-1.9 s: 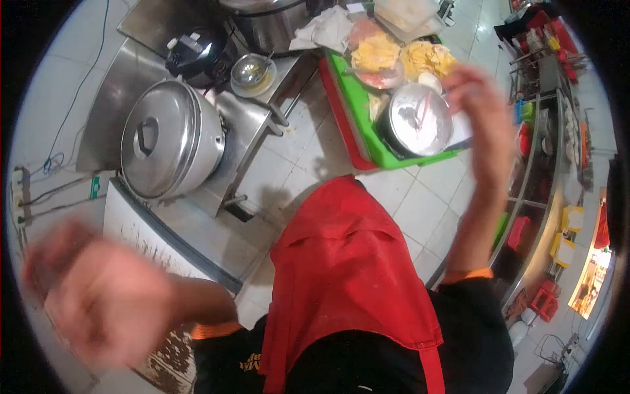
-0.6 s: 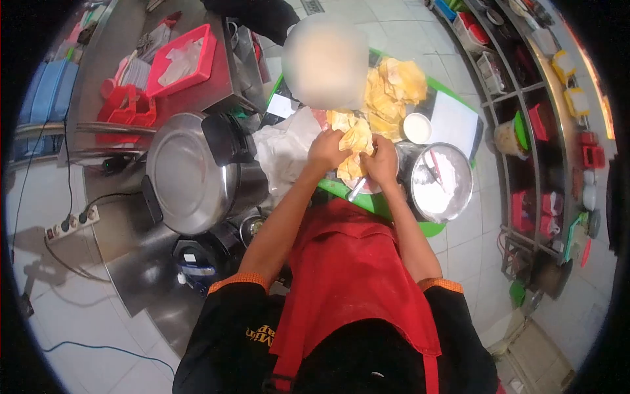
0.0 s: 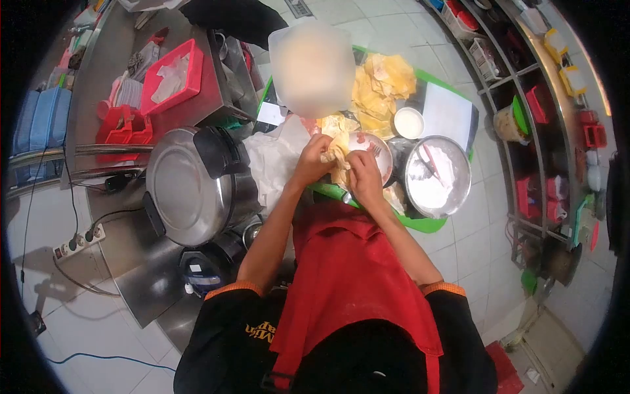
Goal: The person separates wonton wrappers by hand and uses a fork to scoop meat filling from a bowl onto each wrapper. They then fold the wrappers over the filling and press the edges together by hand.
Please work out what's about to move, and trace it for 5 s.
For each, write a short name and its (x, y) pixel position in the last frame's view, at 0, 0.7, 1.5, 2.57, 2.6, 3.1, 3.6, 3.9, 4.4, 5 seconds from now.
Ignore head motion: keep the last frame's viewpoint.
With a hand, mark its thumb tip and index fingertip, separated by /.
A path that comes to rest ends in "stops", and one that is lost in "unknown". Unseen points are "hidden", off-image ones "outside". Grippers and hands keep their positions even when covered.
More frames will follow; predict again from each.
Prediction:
stack of yellow wonton wrappers: (338, 154) (346, 154) (361, 162) (361, 160) (361, 160) (361, 157) (389, 158) (407, 159) (402, 150) (403, 153)
left hand: (336, 159)/(334, 145) (339, 148)/(345, 137) (331, 149)/(352, 141) (339, 164)/(344, 144) (339, 163)/(343, 143) (350, 162)/(343, 138) (346, 165)/(350, 147) (351, 165)/(361, 148) (351, 166)/(362, 152) (346, 157)/(361, 145)
right hand: (354, 168)/(350, 158) (352, 141)/(356, 128) (385, 144)/(369, 136) (384, 159)/(401, 138) (383, 162)/(402, 140) (381, 172)/(391, 145) (380, 166)/(392, 143) (391, 166)/(400, 146) (388, 166)/(396, 145) (396, 162)/(402, 146)

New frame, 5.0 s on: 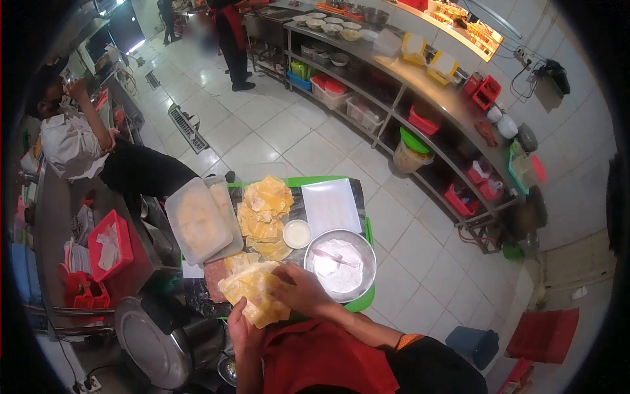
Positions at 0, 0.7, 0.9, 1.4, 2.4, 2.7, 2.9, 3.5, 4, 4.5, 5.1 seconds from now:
stack of yellow wonton wrappers: (255, 293) (254, 292) (249, 294) (245, 299) (231, 330) (233, 313) (240, 307) (216, 351) (229, 344) (215, 344) (201, 332)
metal fork: hidden hidden hidden hidden (258, 297) (258, 297) (258, 297) (258, 297) (258, 297) (258, 297) (261, 274)
left hand: (240, 297)/(251, 282) (243, 295)/(254, 281) (244, 297)/(252, 283) (236, 305)/(246, 290) (222, 339)/(223, 321) (222, 324)/(226, 304) (227, 318)/(231, 298) (222, 364)/(206, 342) (214, 352)/(217, 338) (202, 352)/(205, 340) (187, 340)/(194, 322)
right hand: (272, 289)/(276, 272) (276, 296)/(272, 276) (272, 301)/(263, 285) (259, 311)/(251, 294) (267, 206)/(266, 192) (259, 306)/(250, 295) (259, 311)/(248, 291) (225, 336)/(221, 324) (274, 312)/(282, 308) (290, 280)/(293, 271) (280, 285)/(280, 280)

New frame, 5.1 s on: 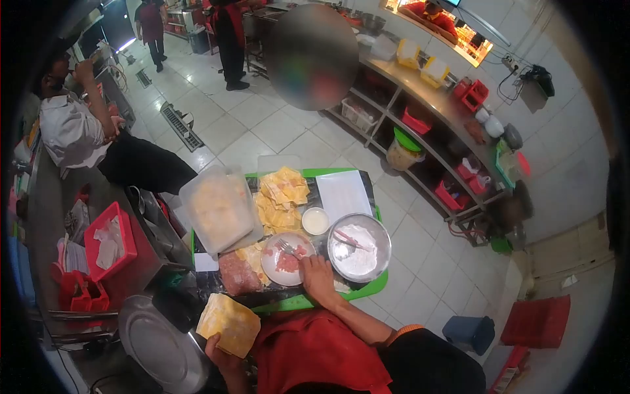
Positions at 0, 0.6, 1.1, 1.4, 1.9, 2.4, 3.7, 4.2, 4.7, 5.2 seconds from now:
stack of yellow wonton wrappers: (228, 324) (234, 328) (251, 324) (250, 324) (247, 326) (250, 324) (249, 320) (251, 320) (255, 318) (254, 315)
metal fork: (296, 254) (279, 267) (292, 279) (273, 274) (294, 282) (292, 280) (308, 281) (295, 280) (292, 279) (298, 282)
left hand: (214, 335)/(219, 315) (223, 339)/(222, 322) (239, 335)/(238, 319) (239, 335)/(239, 317) (237, 337)/(236, 321) (240, 334)/(239, 318) (238, 329)/(237, 313) (240, 330)/(240, 313) (243, 327)/(243, 312) (242, 322)/(243, 306)
right hand: (305, 270)/(304, 264) (305, 271)/(299, 260) (313, 280)/(305, 272) (289, 272)/(280, 264) (317, 288)/(306, 279) (314, 286)/(305, 279) (334, 286)/(324, 278) (317, 288)/(307, 280) (314, 287)/(305, 278) (321, 284)/(313, 282)

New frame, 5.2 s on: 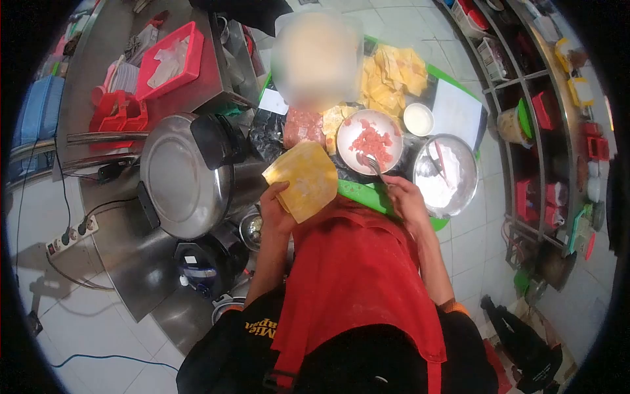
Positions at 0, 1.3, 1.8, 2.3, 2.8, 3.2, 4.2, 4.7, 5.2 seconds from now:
stack of yellow wonton wrappers: (302, 180) (337, 175) (341, 179) (345, 177) (337, 174) (336, 175) (357, 185) (364, 176) (349, 181)
metal fork: (377, 170) (373, 185) (392, 201) (385, 178) (363, 193) (371, 202) (397, 196) (396, 200) (396, 203)
left hand: (285, 183)/(295, 165) (324, 179)/(339, 160) (317, 176)/(339, 160) (328, 177)/(345, 161) (338, 186)/(336, 161) (336, 186)/(332, 160) (354, 191)/(354, 171) (355, 184)/(351, 164) (350, 190)/(344, 166)
right hand: (391, 188)/(384, 179) (387, 196)/(375, 176) (411, 209)/(394, 182) (376, 186)/(385, 172) (375, 202)/(371, 187) (388, 207)/(382, 193) (389, 201)/(392, 188) (398, 209)/(405, 194) (392, 207)/(393, 195)

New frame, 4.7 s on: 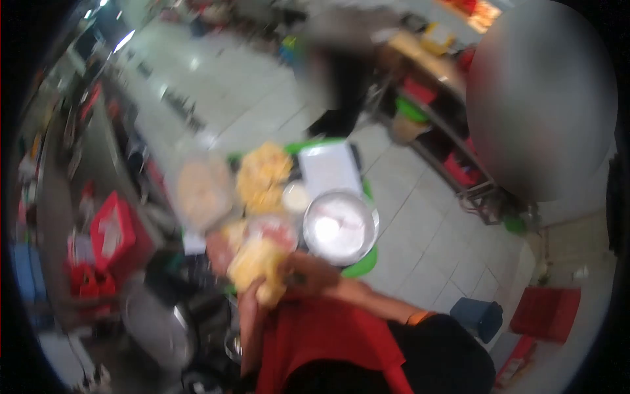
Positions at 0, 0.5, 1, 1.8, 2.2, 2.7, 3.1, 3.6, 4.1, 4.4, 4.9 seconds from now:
stack of yellow wonton wrappers: (258, 270) (251, 279) (216, 303) (219, 310) (219, 306) (222, 304) (225, 303) (227, 300) (234, 287) (233, 287) (239, 289)
metal fork: (288, 273) (290, 276) (287, 264) (258, 250) (274, 256) (270, 259) (267, 259) (270, 261) (263, 262) (255, 264) (254, 281)
left hand: (261, 278)/(255, 265) (252, 285)/(245, 270) (211, 313)/(208, 299) (215, 320)/(214, 307) (213, 316)/(212, 303) (216, 314)/(215, 301) (218, 313)/(218, 300) (222, 309)/(221, 296) (231, 295)/(229, 276) (232, 295)/(229, 275) (242, 297)/(235, 276)
right hand: (287, 280)/(284, 267) (289, 280)/(284, 271) (301, 273)/(296, 268) (262, 248)/(259, 244) (281, 261)/(275, 254) (280, 264)/(267, 253) (281, 265)/(270, 256) (283, 264)/(273, 258) (273, 268)/(267, 261) (274, 268)/(269, 267) (272, 282)/(253, 276)

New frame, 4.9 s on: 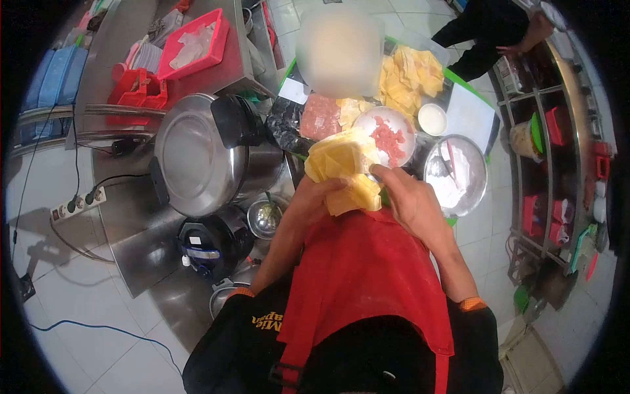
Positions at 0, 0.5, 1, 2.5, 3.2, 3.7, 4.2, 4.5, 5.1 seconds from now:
stack of yellow wonton wrappers: (345, 170) (353, 178) (347, 164) (314, 174) (312, 177) (311, 178) (314, 176) (315, 175) hidden
metal fork: (375, 174) (381, 167) hidden (378, 157) (377, 158) (376, 159) (385, 165) (384, 165) (379, 165)
left hand: (345, 182)/(345, 153) (353, 189)/(352, 162) (350, 180)/(348, 155) (311, 178)/(308, 162) unknown
right hand: (393, 189)/(380, 169) (375, 180)/(394, 163) (371, 205)/(363, 194) (385, 163)/(383, 148) (382, 158)/(377, 141) (379, 163)/(376, 150) (387, 178)/(383, 168) stops

